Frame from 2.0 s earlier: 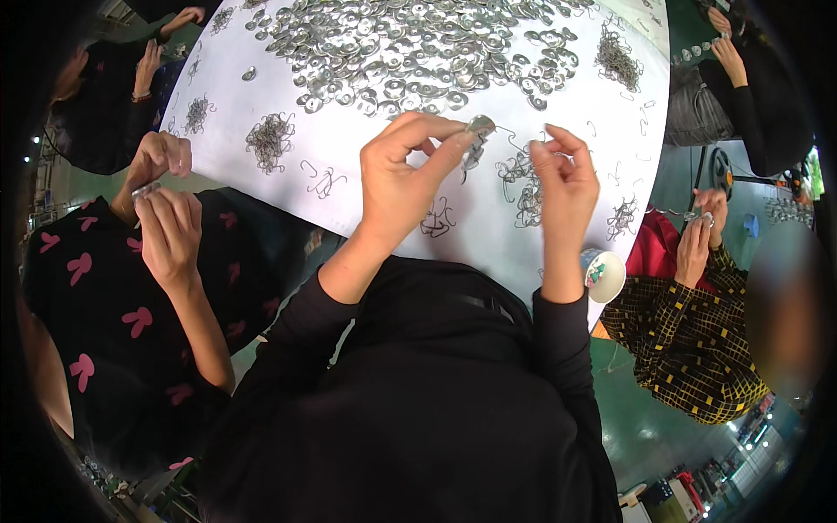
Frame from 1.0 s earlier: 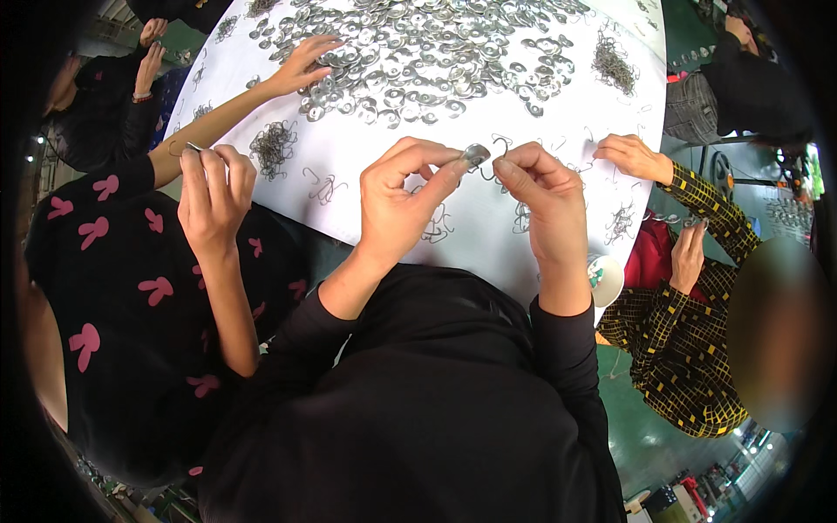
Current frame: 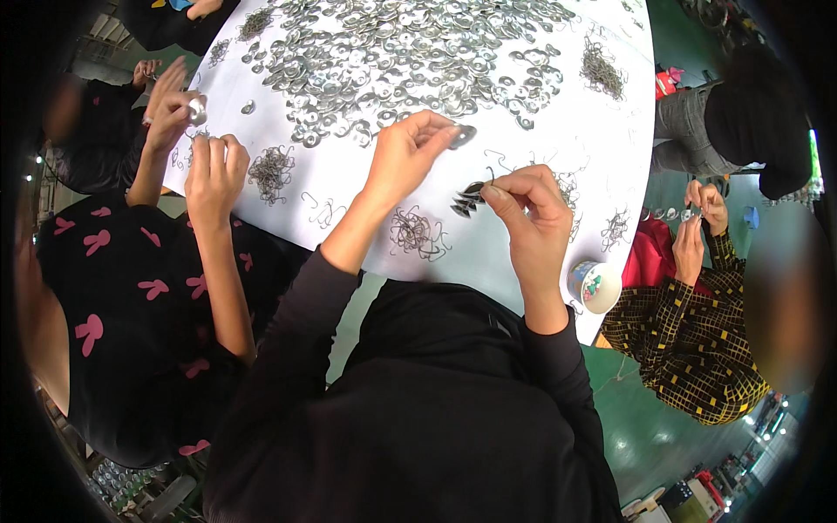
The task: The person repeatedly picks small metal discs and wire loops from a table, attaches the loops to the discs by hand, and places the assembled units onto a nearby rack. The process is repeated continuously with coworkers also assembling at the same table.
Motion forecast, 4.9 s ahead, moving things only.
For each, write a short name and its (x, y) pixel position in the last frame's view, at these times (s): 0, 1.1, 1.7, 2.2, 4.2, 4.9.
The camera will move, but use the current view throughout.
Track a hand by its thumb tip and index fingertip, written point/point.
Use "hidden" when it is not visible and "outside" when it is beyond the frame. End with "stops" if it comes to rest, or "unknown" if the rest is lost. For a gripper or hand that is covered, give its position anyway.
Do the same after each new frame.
chain of metal discs and wire hooks: (468, 200) (423, 190) (452, 184) (479, 191) (449, 170) (449, 180)
small metal disc: (462, 136) (430, 170) hidden hidden hidden hidden
wire S-hook: hidden (493, 193) (477, 188) (520, 168) hidden hidden
small metal disc: hidden hidden hidden (419, 120) (460, 138) (465, 147)
wire S-hook: hidden hidden hidden hidden (491, 199) (489, 161)
left hand: (451, 134)/(452, 131) (417, 168)/(416, 162) (441, 186)/(446, 166) (420, 129)/(421, 120) (453, 150)/(456, 119) (449, 154)/(455, 126)
right hand: (485, 192)/(490, 188) (497, 195)/(503, 194) (492, 179)/(481, 177) (517, 178)/(516, 172) (495, 196)/(502, 197) (499, 158)/(494, 151)

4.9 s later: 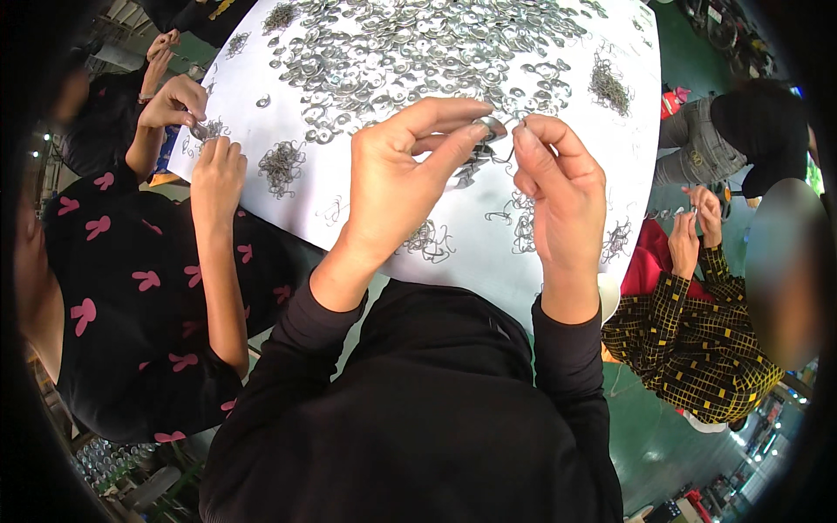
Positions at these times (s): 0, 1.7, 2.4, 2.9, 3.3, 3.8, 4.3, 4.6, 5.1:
chain of metal discs and wire hooks: (473, 158) (482, 175) (476, 169) (488, 140) (472, 107) (486, 106) (475, 138) (486, 167) (514, 176)
small metal disc: hidden (415, 141) (491, 117) (507, 93) (489, 61) (496, 61) (500, 88) (516, 101) (547, 129)
wire S-hook: hidden (501, 221) (501, 221) (501, 221) (499, 203) (506, 153) (592, 62) (724, 59) hidden
left hand: (475, 134)/(481, 109) (420, 137)/(421, 124) (481, 105)/(498, 87) (493, 80)/(515, 65) (478, 49)/(500, 35) (481, 62)/(495, 35) (488, 93)/(500, 64) (499, 111)/(502, 78) (430, 165)/(424, 155)
right hand: (521, 137)/(515, 133) (507, 156)/(519, 147) (498, 140)/(507, 137) (517, 173)/(520, 169) (500, 209)/(505, 203) (503, 173)/(504, 176) (542, 116)/(537, 111) (536, 107)/(536, 101) (568, 140)/(579, 124)

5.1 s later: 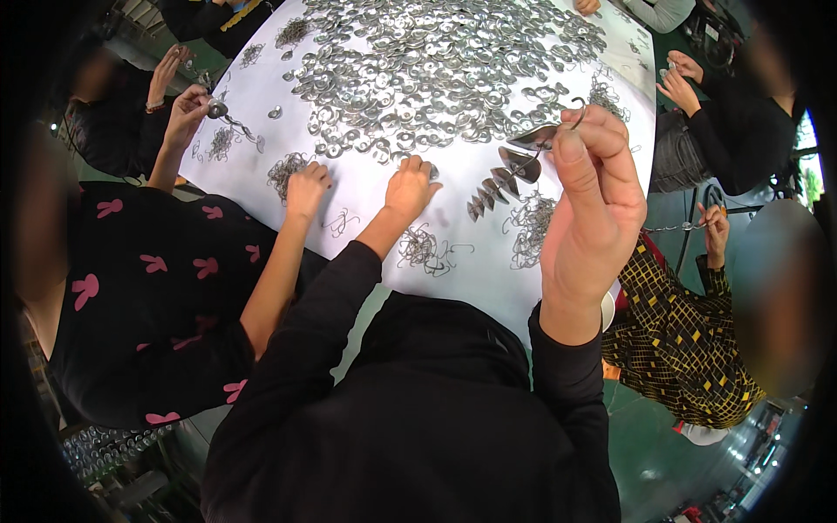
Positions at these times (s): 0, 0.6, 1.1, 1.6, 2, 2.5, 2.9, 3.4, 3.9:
chain of metal discs and wire hooks: (506, 177) (476, 164) (478, 148) (457, 124) (475, 80) (493, 112) (548, 202) (465, 384) (414, 369)
small metal disc: (430, 171) (497, 75) (508, 62) (471, 36) (482, 19) (526, 34) hidden hidden hidden
wire S-hook: (459, 248) (459, 248) (459, 248) (466, 228) (557, 37) outside hidden hidden hidden
small metal disc: hidden hidden hidden hidden hidden hidden (409, 156) (427, 173) (421, 352)
left hand: (431, 182)/(426, 172) (468, 85)/(477, 76) (478, 83)/(485, 64) (434, 52)/(441, 36) (458, 39)/(457, 27) (487, 53)/(485, 37) (414, 161)/(404, 152) (426, 179)/(420, 177) (407, 358)/(404, 347)
right hand: (551, 146)/(560, 132) (510, 124)/(515, 115) (507, 128)/(514, 118) (469, 240)/(471, 237) (552, 75)/(544, 67) (564, 13)/(558, 10) (745, 186)/(716, 125) (475, 416)/(491, 408) (415, 380)/(421, 377)

